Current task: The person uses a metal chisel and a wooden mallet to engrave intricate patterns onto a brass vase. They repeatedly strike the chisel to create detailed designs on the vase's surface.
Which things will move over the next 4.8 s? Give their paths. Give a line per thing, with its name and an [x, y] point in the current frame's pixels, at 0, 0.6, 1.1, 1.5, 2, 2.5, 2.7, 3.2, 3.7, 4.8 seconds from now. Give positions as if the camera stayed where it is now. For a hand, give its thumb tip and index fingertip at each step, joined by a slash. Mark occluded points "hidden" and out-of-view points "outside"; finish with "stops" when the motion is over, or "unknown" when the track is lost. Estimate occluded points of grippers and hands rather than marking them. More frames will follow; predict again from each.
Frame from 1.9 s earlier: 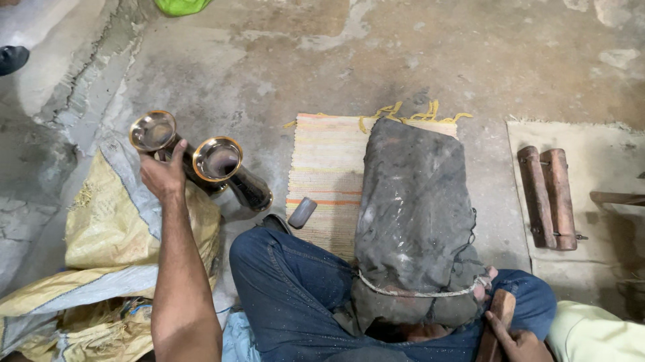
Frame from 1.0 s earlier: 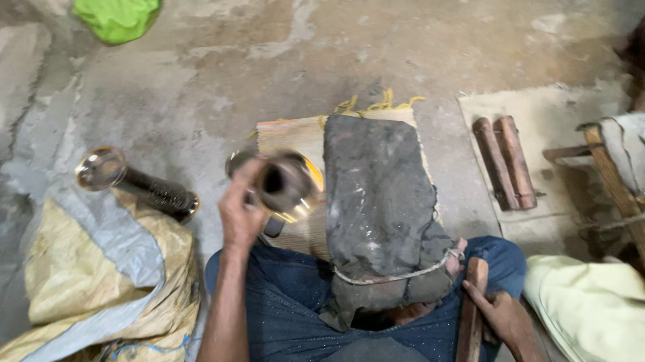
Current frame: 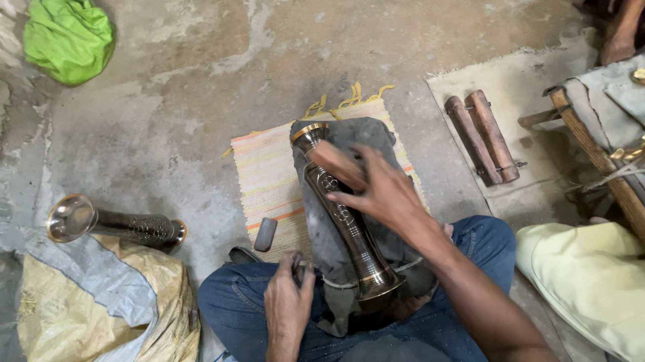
wooden stick mallet: [353, 178] [353, 162] [366, 164] [429, 159] [376, 142] [400, 162] [414, 163] [407, 148] [358, 104] [405, 200]
small metal chisel: [297, 265] [290, 236] [292, 178] [287, 163] [321, 147] [343, 148] [352, 153] [343, 150] [313, 155] [364, 167]
left hand: [306, 263]/[297, 256] [305, 240]/[298, 227] [300, 179]/[291, 160] [294, 163]/[285, 147] [333, 160]/[323, 136] [346, 164]/[346, 137] [351, 168]/[356, 145] [346, 162]/[341, 136] [324, 161]/[308, 145] [357, 180]/[366, 159]
right hand: [333, 199]/[358, 148] [320, 173]/[335, 128] [340, 160]/[365, 132] [392, 179]/[396, 173] [372, 170]/[380, 142] [399, 181]/[402, 149] [405, 176]/[415, 159] [413, 155]/[421, 142] [376, 117]/[368, 96] [407, 201]/[416, 194]

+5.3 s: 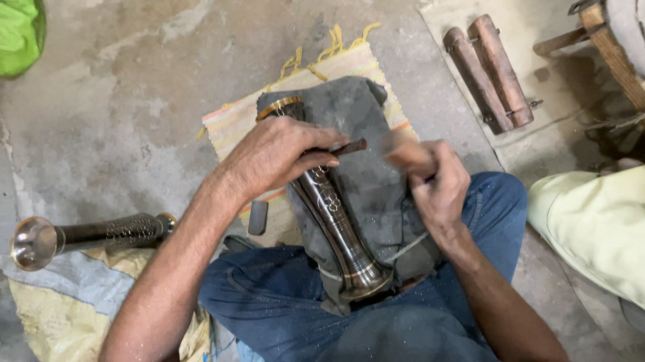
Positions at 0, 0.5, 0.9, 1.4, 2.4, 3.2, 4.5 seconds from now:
wooden stick mallet: [415, 160] [405, 159] [396, 135] [340, 83] [379, 76] [408, 120] [292, 76]
small metal chisel: [343, 150] [341, 157] [324, 146] [287, 136] [302, 136] [321, 151] [269, 145]
left hand: [335, 166]/[344, 142] [333, 169]/[346, 145] [320, 163]/[322, 135] [296, 148]/[281, 127] [308, 153]/[299, 123] [314, 169]/[316, 143] [285, 155]/[269, 137]
right hand: [412, 159]/[425, 151] [413, 158]/[423, 152] [405, 136]/[408, 128] [354, 85]/[346, 58] [381, 92]/[389, 73] [403, 131]/[405, 114] [306, 76]/[291, 56]

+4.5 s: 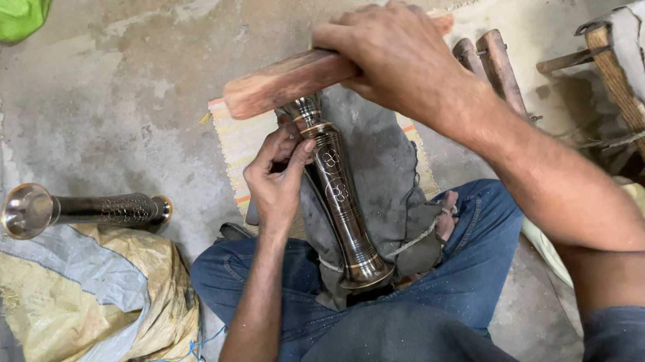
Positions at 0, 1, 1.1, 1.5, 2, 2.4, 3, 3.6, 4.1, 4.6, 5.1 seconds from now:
wooden stick mallet: [333, 66] [397, 124] [384, 105] [349, 68] [295, 73] [321, 65] [406, 124] [360, 73] [281, 80] [342, 78] [418, 129]
small metal chisel: [294, 134] [321, 147] [311, 144] [292, 143] [278, 152] [288, 138] [328, 147] [297, 148] [280, 160] [292, 148] [339, 146]
left hand: [310, 145]/[294, 126] [325, 162]/[323, 138] [319, 157]/[313, 137] [302, 150]/[292, 133] [290, 153]/[280, 149] [305, 149]/[291, 132] [328, 159]/[325, 130] [308, 154]/[297, 138] [294, 160]/[281, 155] [310, 157]/[294, 140] [335, 166]/[332, 136]
right hand: [345, 68]/[336, 46] [407, 113]/[404, 100] [391, 101]/[393, 91] [350, 67]/[339, 53] [311, 60]/[286, 57] [318, 63]/[315, 49] [419, 123]/[424, 105] [358, 75]/[348, 59] [302, 75]/[281, 63] [352, 71]/[337, 58] [415, 130]/[427, 120]

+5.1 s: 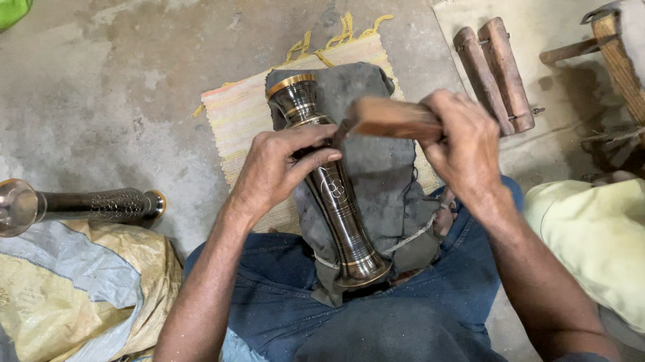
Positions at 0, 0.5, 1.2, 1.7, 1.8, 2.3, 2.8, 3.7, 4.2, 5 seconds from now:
wooden stick mallet: [415, 122] [365, 82] [292, 87] [357, 81] [388, 90] [429, 129] [386, 97] [313, 95] [349, 80] [416, 126]
small metal chisel: [336, 139] [301, 139] [285, 163] [306, 141] [318, 139] [346, 144] [329, 143] [291, 165] [305, 145] [354, 141]
left hand: [332, 159]/[329, 129] [312, 153]/[297, 131] [297, 159]/[285, 159] [321, 155]/[305, 136] [327, 152]/[312, 130] [341, 165]/[339, 138] [333, 158]/[326, 133] [307, 165]/[292, 167] [321, 153]/[304, 140] [353, 159]/[348, 131]
right hand: [413, 123]/[425, 112] [382, 80]/[377, 66] [299, 80]/[279, 71] [366, 79]/[355, 53] [390, 91]/[383, 66] [419, 151]/[428, 134] [403, 104]/[409, 84] [316, 87]/[289, 73] [346, 76]/[340, 56] [421, 134]/[427, 124]

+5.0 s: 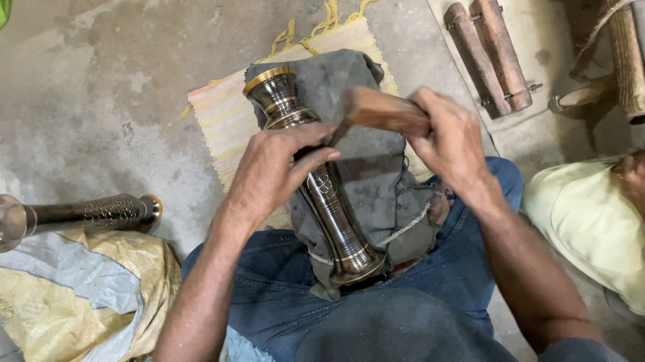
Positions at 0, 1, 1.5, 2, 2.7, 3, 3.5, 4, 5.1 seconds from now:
engraved dark brass vase: [316, 177] [313, 173] [312, 175] [319, 180] [319, 177] [314, 177] [312, 173] [308, 178] [298, 152]
wooden stick mallet: [403, 117] [379, 280] [340, 267] [317, 65] [282, 92] [278, 88] [363, 82] [393, 141] [402, 114]
small metal chisel: [336, 137] [255, 159] [269, 152] [281, 148] [271, 172] [273, 157] [300, 137] [328, 155] [268, 169]
grey cloth-covered work stand: [345, 166] [345, 166] [345, 166] [345, 166] [345, 166] [345, 166] [345, 166] [345, 166] [335, 155]
left hand: [335, 156]/[329, 127] [269, 163]/[259, 147] [285, 162]/[273, 143] [293, 160]/[280, 140] [279, 168]/[263, 168] [289, 161]/[273, 152] [310, 150]/[294, 129] [327, 173]/[328, 144] [277, 173]/[282, 166]
right hand: [409, 126]/[415, 114] [377, 285]/[342, 276] [353, 266]/[328, 249] [326, 82]/[302, 57] [277, 85]/[247, 81] [284, 79]/[270, 70] [372, 86]/[363, 59] [399, 142]/[411, 122] [389, 135]/[398, 123]

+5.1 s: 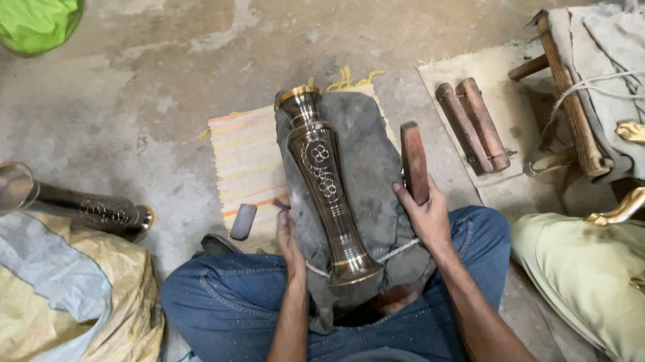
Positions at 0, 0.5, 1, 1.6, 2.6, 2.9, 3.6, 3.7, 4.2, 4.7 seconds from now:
engraved dark brass vase: [324, 184] [324, 184] [324, 184] [314, 183] [319, 161] stops
wooden stick mallet: [414, 169] [418, 177] [403, 136] [353, 120] [450, 225] [444, 140] [564, 152] [618, 148] [388, 102] [430, 100]
small metal chisel: [282, 207] [282, 207] [267, 167] [296, 150] [287, 226] [293, 232] [294, 281] [311, 300] [280, 338] [252, 246]
left hand: [290, 212]/[294, 207] [283, 222]/[284, 211] [285, 172]/[273, 159] [304, 159]/[292, 141] [295, 231]/[288, 215] [301, 236]/[292, 220] [304, 285]/[304, 264] [322, 305]/[324, 281] [303, 354]/[301, 327] [261, 252]/[268, 241]
right hand: [402, 185]/[410, 177] [398, 195]/[408, 187] [387, 157]/[406, 150] [376, 135]/[371, 110] [433, 236]/[431, 228] [427, 161]/[432, 137] [553, 193]/[587, 136] [604, 203]/[638, 147] [417, 168]/[442, 103] [407, 124]/[409, 112]

